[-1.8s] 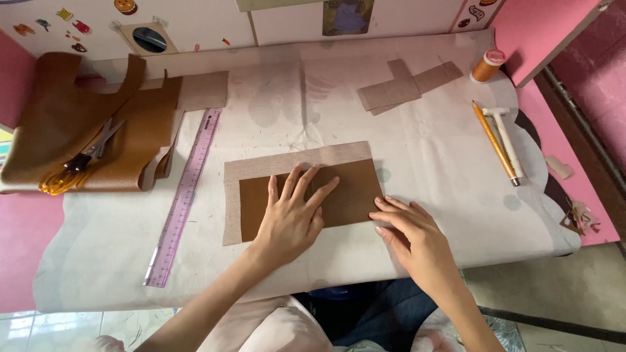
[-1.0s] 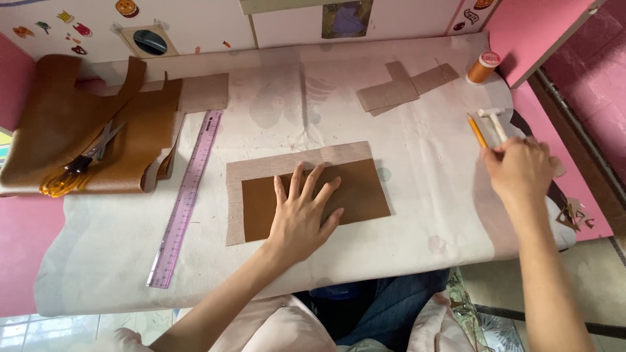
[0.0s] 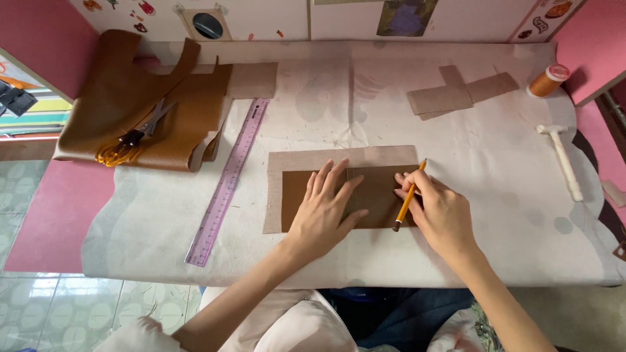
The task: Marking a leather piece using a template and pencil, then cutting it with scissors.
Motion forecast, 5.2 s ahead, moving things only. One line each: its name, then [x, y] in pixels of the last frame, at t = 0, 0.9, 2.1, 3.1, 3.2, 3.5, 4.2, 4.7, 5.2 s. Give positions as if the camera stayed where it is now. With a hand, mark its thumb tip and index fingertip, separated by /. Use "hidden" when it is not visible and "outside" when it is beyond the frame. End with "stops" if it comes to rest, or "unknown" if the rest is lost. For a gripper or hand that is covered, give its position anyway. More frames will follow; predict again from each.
yellow pencil: [410, 195] [408, 139] [432, 161] [397, 196] stops
left hand: [367, 212]/[361, 179] [367, 211]/[354, 184] [392, 212]/[383, 182] [370, 237]/[364, 176] [368, 239]/[364, 176] [367, 237]/[365, 176] [360, 213]/[363, 177] [348, 222]/[359, 179] [346, 227]/[356, 184]
right hand: [401, 193]/[409, 193] [421, 106]/[373, 120] [427, 132]/[403, 142] [372, 187]/[376, 172] [372, 187]/[375, 170] [365, 191]/[372, 169] [362, 206]/[373, 171] stops

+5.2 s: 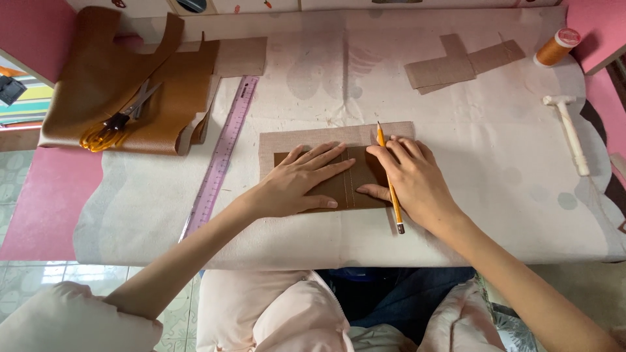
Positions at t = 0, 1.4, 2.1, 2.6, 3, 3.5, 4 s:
yellow pencil: [390, 177] [397, 180] [440, 178] [443, 203] [447, 192] [434, 109] [433, 104]
left hand: [341, 208]/[352, 163] [353, 206]/[348, 183] [374, 206]/[357, 189] [392, 193]/[386, 167] [392, 192]/[397, 160] [391, 188]/[406, 158] [389, 193]/[405, 155]
right hand: [359, 188]/[368, 149] [367, 192]/[370, 148] [404, 195]/[404, 159] [409, 195]/[419, 178] [412, 181]/[424, 176] [399, 92]/[390, 112] [383, 101]/[405, 127]

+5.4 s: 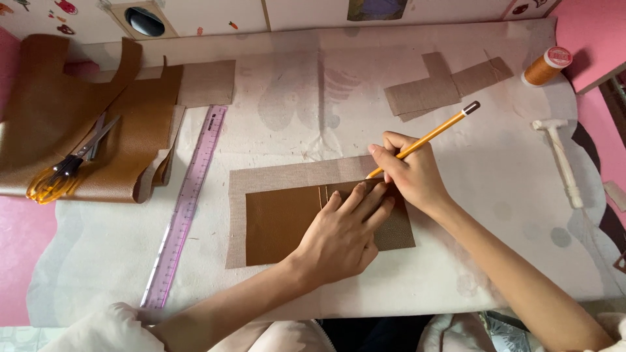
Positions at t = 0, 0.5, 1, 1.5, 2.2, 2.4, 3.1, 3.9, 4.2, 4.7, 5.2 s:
yellow pencil: [423, 141] [443, 141] [463, 140] [469, 142] [435, 227] [432, 229] [430, 229] [381, 160] [376, 163] [369, 155] [397, 145]
left hand: [369, 236]/[391, 199] [368, 241]/[384, 210] [370, 240]/[385, 207] [370, 240]/[384, 206] [373, 238]/[388, 203] [364, 237]/[373, 205] [359, 242]/[361, 211] [358, 243]/[358, 217] [358, 243]/[358, 218] [356, 242]/[360, 216] [355, 244]/[361, 213]
right hand: [371, 148]/[391, 171] [387, 147]/[407, 171] [407, 145]/[425, 168] [412, 142]/[430, 168] [395, 183]/[396, 194] [391, 187]/[400, 200] [394, 190]/[397, 197] [322, 161]/[339, 183] [319, 162]/[337, 185] [319, 165]/[338, 182] [345, 163]/[363, 175]

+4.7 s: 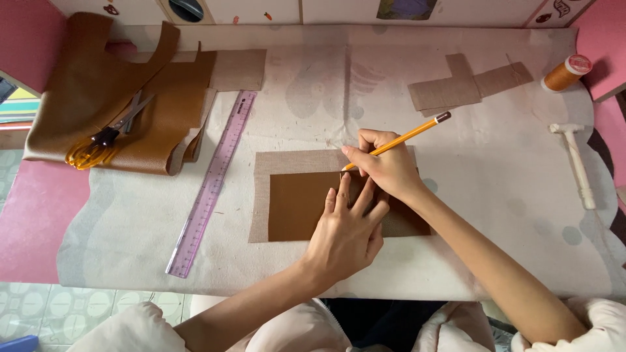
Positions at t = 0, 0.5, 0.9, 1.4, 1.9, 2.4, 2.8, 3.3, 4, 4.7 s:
yellow pencil: [396, 142] [423, 135] [450, 132] [431, 157] [424, 158] [391, 139] [390, 143] [382, 147] [391, 140] [375, 136]
left hand: [377, 225]/[382, 201] [375, 227]/[383, 198] [375, 227]/[382, 199] [375, 227]/[382, 199] [364, 224]/[354, 192] [364, 226]/[354, 193] [363, 224]/[352, 194] [366, 227]/[355, 196] stops
right hand: [347, 150]/[364, 166] [370, 150]/[387, 162] [393, 148]/[415, 160] [384, 123]/[376, 143] [377, 130]/[368, 151] [332, 134]/[350, 157] [336, 138]/[352, 163] [326, 144]/[343, 168] [349, 149]/[363, 165] [321, 123]/[329, 145]

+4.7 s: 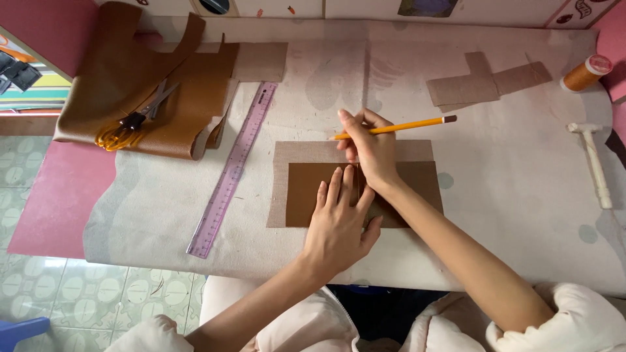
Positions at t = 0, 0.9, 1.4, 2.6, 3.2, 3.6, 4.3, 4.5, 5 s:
yellow pencil: [394, 128] [389, 134] [389, 133] [391, 132] [387, 136] [385, 138] [378, 138] [380, 136] [395, 129]
left hand: [379, 219]/[368, 185] [342, 207]/[349, 180] [316, 212]/[344, 190] [313, 219]/[331, 199] [344, 206]/[344, 183] [344, 205]/[344, 184] [343, 207]/[347, 186] [341, 206]/[353, 179] [340, 208]/[354, 182]
right hand: [342, 113]/[348, 135] [329, 130]/[349, 152] [330, 129]/[347, 153] [335, 127]/[351, 149] [334, 126]/[350, 151] [331, 131]/[348, 154] [321, 141]/[341, 156] [329, 142]/[347, 157] [354, 142]/[365, 157]

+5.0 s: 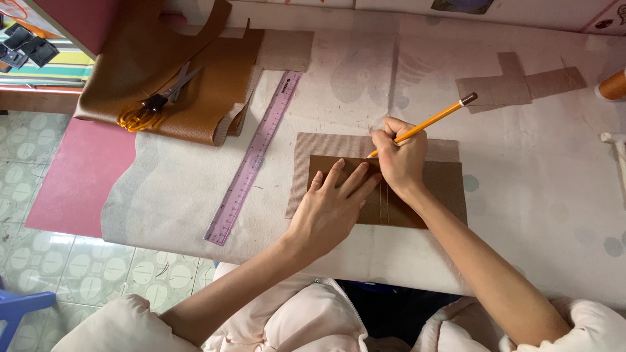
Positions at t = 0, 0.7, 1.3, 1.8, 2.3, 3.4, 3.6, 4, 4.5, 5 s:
yellow pencil: [423, 126] [413, 128] [393, 133] [385, 137] [385, 139] [407, 131] [409, 140] [379, 137] [367, 138] [369, 138]
left hand: [361, 203]/[376, 177] [362, 202]/[370, 182] [338, 196]/[335, 171] [337, 195]/[336, 171] [339, 195]/[343, 166] [336, 198]/[340, 161] [334, 197]/[334, 164] [335, 196]/[335, 164] [336, 197]/[329, 167] [335, 197]/[328, 166]
right hand: [378, 137]/[388, 153] [367, 100]/[364, 124] [337, 127]/[352, 146] [329, 134]/[344, 151] [335, 135]/[347, 151] [366, 134]/[374, 152] [363, 116]/[370, 142] [321, 124]/[335, 144] [309, 137]/[325, 152] [323, 137]/[336, 153]

